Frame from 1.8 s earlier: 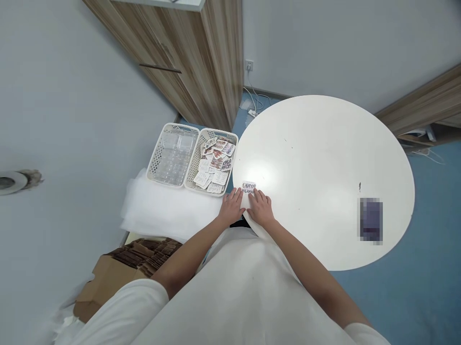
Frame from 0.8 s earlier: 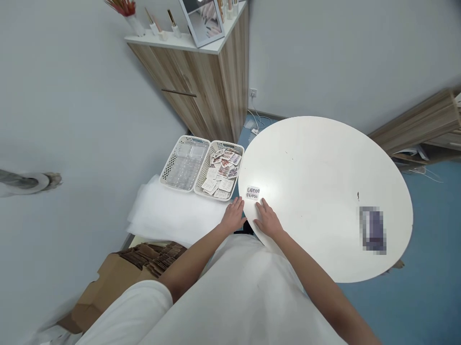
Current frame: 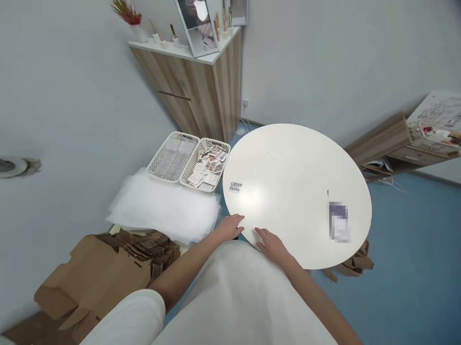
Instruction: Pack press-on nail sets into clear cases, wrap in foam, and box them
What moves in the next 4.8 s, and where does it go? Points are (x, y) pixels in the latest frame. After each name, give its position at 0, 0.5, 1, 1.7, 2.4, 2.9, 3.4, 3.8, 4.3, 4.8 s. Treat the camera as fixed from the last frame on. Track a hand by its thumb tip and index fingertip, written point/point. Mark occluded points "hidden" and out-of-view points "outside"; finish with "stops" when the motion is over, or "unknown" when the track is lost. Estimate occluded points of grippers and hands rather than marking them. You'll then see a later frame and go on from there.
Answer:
clear hinged plastic case: hidden hidden hidden hidden (181, 145) (180, 147) (173, 168) (193, 227) (251, 239) (292, 235)
left hand: (243, 229)/(245, 219) (255, 244)/(253, 231) (235, 246)/(232, 230) (189, 232)/(190, 217) (182, 168)/(180, 163) (186, 155)/(179, 153) (171, 173)/(167, 169) (192, 218)/(191, 211) (243, 245)/(243, 228) (286, 225)/(283, 221)
right hand: (259, 244)/(255, 229) (275, 246)/(267, 235) (257, 238)/(251, 229) (213, 227)/(209, 216) (189, 156)/(189, 151) (186, 152)/(188, 144) (182, 166)/(184, 158) (203, 227)/(210, 210) (263, 240)/(265, 234) (301, 241)/(298, 236)

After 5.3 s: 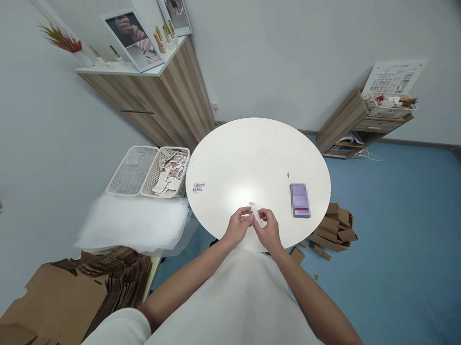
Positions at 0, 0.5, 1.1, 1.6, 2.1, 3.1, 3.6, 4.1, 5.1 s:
clear hinged plastic case: (256, 215) (247, 212) (251, 217) (254, 216) (253, 219) (262, 218) (263, 216) (261, 214) (252, 211)
left hand: (253, 215)/(252, 210) (241, 211)/(243, 209) (244, 211)/(247, 207) (248, 235)/(246, 203) (248, 233)/(249, 207) (258, 233)/(257, 207) (255, 226)/(253, 207) (253, 228)/(252, 213) (246, 222)/(244, 214)
right hand: (255, 218)/(257, 213) (251, 225)/(254, 212) (261, 220)/(264, 212) (262, 218)/(264, 211) (259, 235)/(259, 215) (265, 231)/(268, 217) (266, 226)/(268, 215) (272, 209)/(267, 208) (257, 226)/(259, 218)

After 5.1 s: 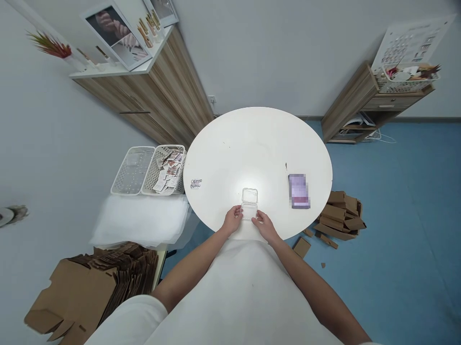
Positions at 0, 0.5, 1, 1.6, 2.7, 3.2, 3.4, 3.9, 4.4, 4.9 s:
card of purple press-on nails: (196, 183) (196, 183) (196, 183) (196, 183) (196, 184) (196, 185) (195, 184) (203, 189) (241, 209) (249, 203)
left hand: (243, 215)/(241, 207) (244, 219)/(240, 209) (244, 214)/(242, 204) (221, 214)/(223, 205) (196, 191)/(195, 180) (196, 191)/(195, 180) (195, 190)/(194, 180) (202, 198)/(202, 184) (237, 218)/(240, 202) (246, 213)/(246, 197)
right hand: (254, 219)/(257, 210) (254, 221)/(258, 210) (252, 214)/(256, 204) (249, 214)/(254, 206) (201, 191)/(204, 180) (202, 191)/(204, 181) (201, 191)/(204, 180) (208, 198)/(212, 183) (245, 219)/(248, 202) (253, 212)/(254, 198)

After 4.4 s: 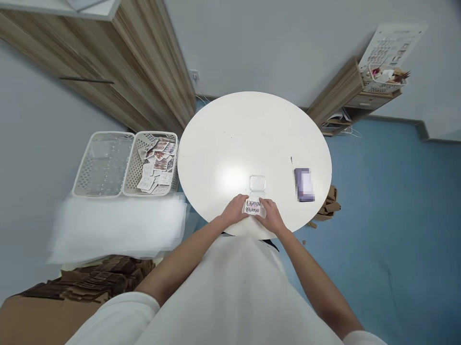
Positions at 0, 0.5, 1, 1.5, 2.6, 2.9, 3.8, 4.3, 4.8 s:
card of purple press-on nails: (253, 206) (258, 199) (257, 198) (260, 203) (259, 235) (261, 240) (260, 241) (255, 236) (258, 231)
clear hinged plastic case: (257, 190) (257, 190) (257, 190) (260, 195) (259, 225) (263, 228) (260, 239) (255, 235) (258, 230)
left hand: (247, 215)/(250, 199) (254, 209)/(252, 193) (253, 209)/(252, 191) (256, 209)/(252, 198) (249, 231)/(247, 221) (250, 235)/(250, 223) (250, 240)/(252, 227) (248, 241)/(247, 219) (253, 239)/(251, 245)
right hand: (256, 216)/(258, 198) (261, 207)/(261, 193) (261, 207)/(260, 192) (267, 210)/(264, 194) (273, 234)/(271, 216) (276, 230)/(271, 214) (277, 235)/(271, 223) (267, 245)/(267, 228) (268, 240)/(268, 228)

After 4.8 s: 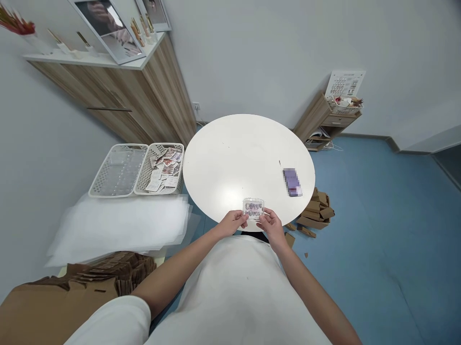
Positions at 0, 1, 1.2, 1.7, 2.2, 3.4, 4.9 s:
card of purple press-on nails: (253, 209) (272, 199) (273, 201) (252, 199) (222, 199) (200, 184) (196, 178)
clear hinged plastic case: (253, 209) (272, 200) (273, 201) (252, 199) (222, 199) (200, 185) (196, 178)
left hand: (249, 216)/(248, 225) (271, 210)/(260, 189) (275, 215)/(264, 191) (254, 211)/(243, 190) (222, 207)/(218, 193) (197, 195)/(194, 188) (218, 226)/(213, 220)
right hand: (262, 216)/(262, 210) (282, 204)/(278, 198) (282, 207)/(278, 197) (261, 209)/(257, 193) (229, 207)/(227, 195) (203, 196)/(206, 187) (232, 216)/(229, 211)

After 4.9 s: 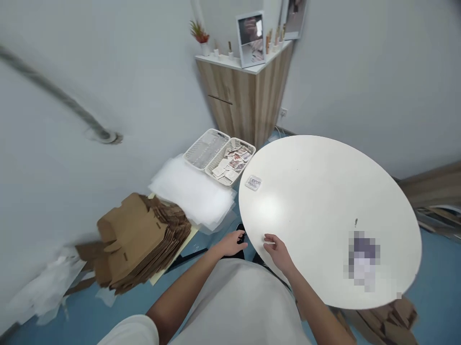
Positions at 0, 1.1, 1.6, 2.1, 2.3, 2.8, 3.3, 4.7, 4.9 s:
white foam sheet: (193, 191) (193, 191) (193, 191) (193, 191) (191, 191) (188, 190) (185, 191) (280, 230) (289, 230)
left hand: (248, 244)/(246, 233) (190, 238)/(193, 226) (195, 203)/(196, 200) (204, 196)/(204, 198) (201, 192)/(204, 197) (195, 197)/(198, 201) (192, 198)/(190, 197) (264, 228)/(269, 214) (270, 230)/(276, 216)
right hand: (265, 244)/(264, 235) (208, 237)/(211, 228) (201, 206)/(204, 197) (204, 207)/(203, 194) (202, 209)/(199, 197) (201, 196)/(201, 188) (201, 192)/(196, 187) (296, 267)/(298, 255) (304, 268)/(305, 256)

